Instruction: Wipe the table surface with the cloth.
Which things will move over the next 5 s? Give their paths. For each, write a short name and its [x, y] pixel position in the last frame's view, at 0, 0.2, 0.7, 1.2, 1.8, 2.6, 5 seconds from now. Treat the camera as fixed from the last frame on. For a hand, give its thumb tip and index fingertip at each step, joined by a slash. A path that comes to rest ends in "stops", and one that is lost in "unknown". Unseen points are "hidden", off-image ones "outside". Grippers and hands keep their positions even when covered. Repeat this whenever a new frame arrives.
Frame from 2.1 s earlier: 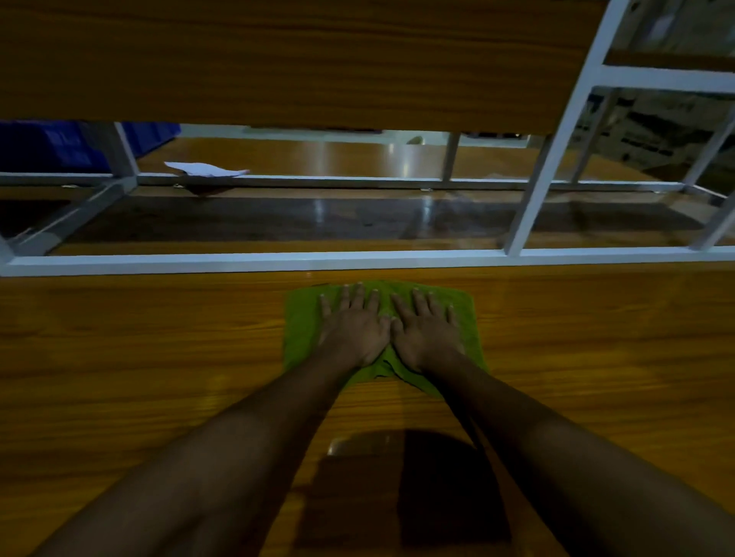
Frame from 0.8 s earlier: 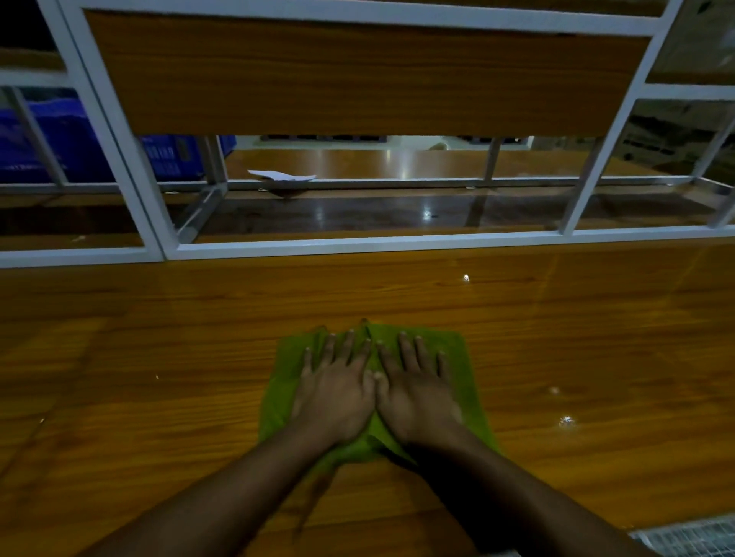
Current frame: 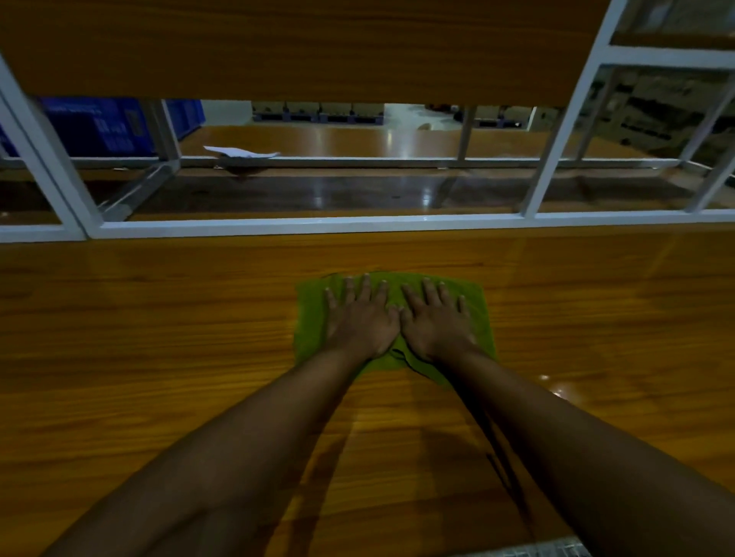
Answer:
green cloth: [396, 324] [435, 334] [462, 418] [241, 485] [188, 441] [308, 298] [3, 459]
left hand: [396, 302]/[382, 278] [437, 314]/[420, 286] [462, 390]/[449, 346] [242, 454]/[261, 391] [191, 404]/[203, 355] [309, 278]/[305, 256] outside/[16, 414]
right hand: [399, 305]/[406, 281] [439, 316]/[445, 291] [468, 394]/[481, 355] [220, 478]/[287, 397] [169, 417]/[217, 363] [311, 282]/[321, 262] [17, 444]/[77, 411]

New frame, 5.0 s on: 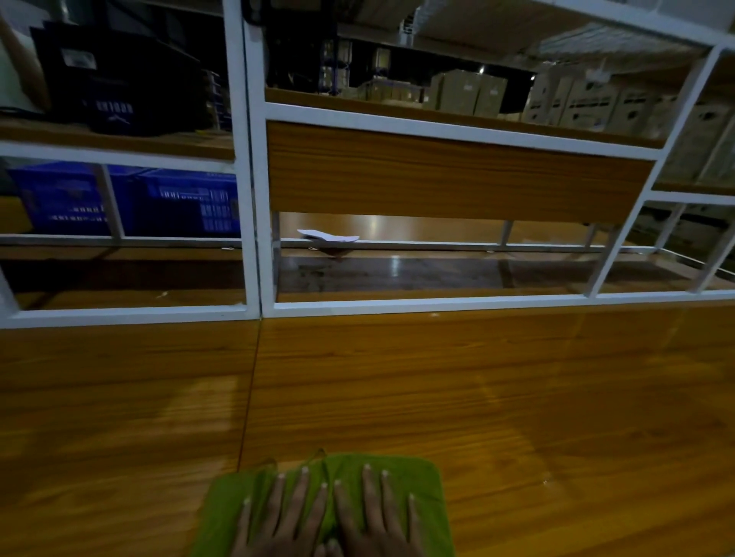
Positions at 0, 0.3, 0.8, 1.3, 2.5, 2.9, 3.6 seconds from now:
green cloth: [327, 519] [318, 498] [314, 432] [309, 366] [449, 343] [371, 360] [300, 533]
left hand: [323, 510]/[323, 478] [323, 484]/[315, 464] [318, 407]/[314, 372] [309, 347]/[300, 328] [449, 330]/[438, 315] [371, 343]/[362, 326] [295, 503]/[279, 454]
right hand: [333, 505]/[343, 476] [325, 508]/[336, 474] [317, 416]/[321, 399] [309, 350]/[316, 330] [451, 331]/[457, 317] [374, 346]/[383, 328] [301, 501]/[319, 447]

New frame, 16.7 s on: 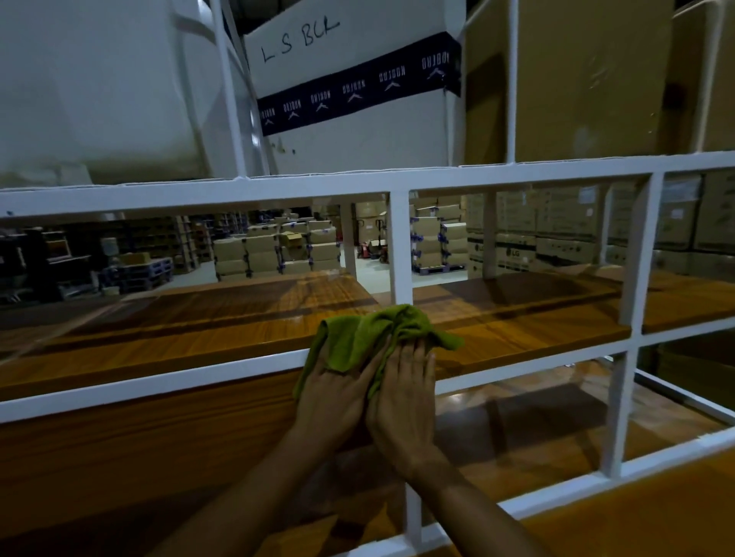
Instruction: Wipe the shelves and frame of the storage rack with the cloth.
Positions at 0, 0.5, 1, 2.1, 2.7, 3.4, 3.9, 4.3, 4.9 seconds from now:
green cloth: hidden [453, 338] [473, 364] [478, 349] [489, 336] [512, 354] [510, 351] [499, 357] [527, 344]

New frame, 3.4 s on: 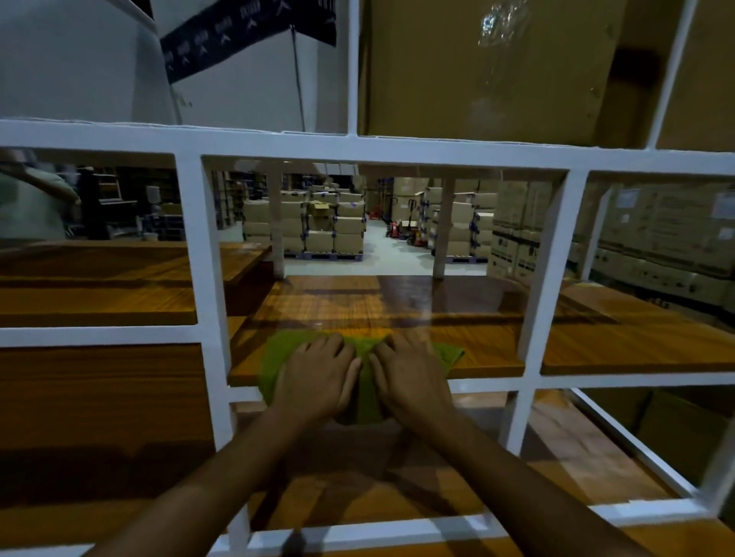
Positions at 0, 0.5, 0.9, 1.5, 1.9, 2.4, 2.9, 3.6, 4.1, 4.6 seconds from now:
green cloth: [362, 370] [366, 366] [352, 371] [398, 360] [444, 371] [444, 363] [450, 370] [528, 376] [587, 367] [581, 363]
left hand: [358, 358]/[345, 363] [364, 350]/[351, 365] [351, 351]/[340, 365] [397, 341]/[385, 331] [448, 381]/[439, 348] [451, 338]/[443, 337] [451, 394]/[445, 356] [517, 409]/[541, 368] [591, 384]/[564, 357] [593, 333]/[573, 332]
right hand: [373, 353]/[380, 366] [381, 342]/[381, 359] [361, 352]/[366, 364] [401, 342]/[401, 346] [449, 381]/[445, 345] [451, 345]/[452, 348] [463, 387]/[453, 347] [543, 395]/[562, 358] [599, 375]/[588, 350] [583, 337]/[568, 339]

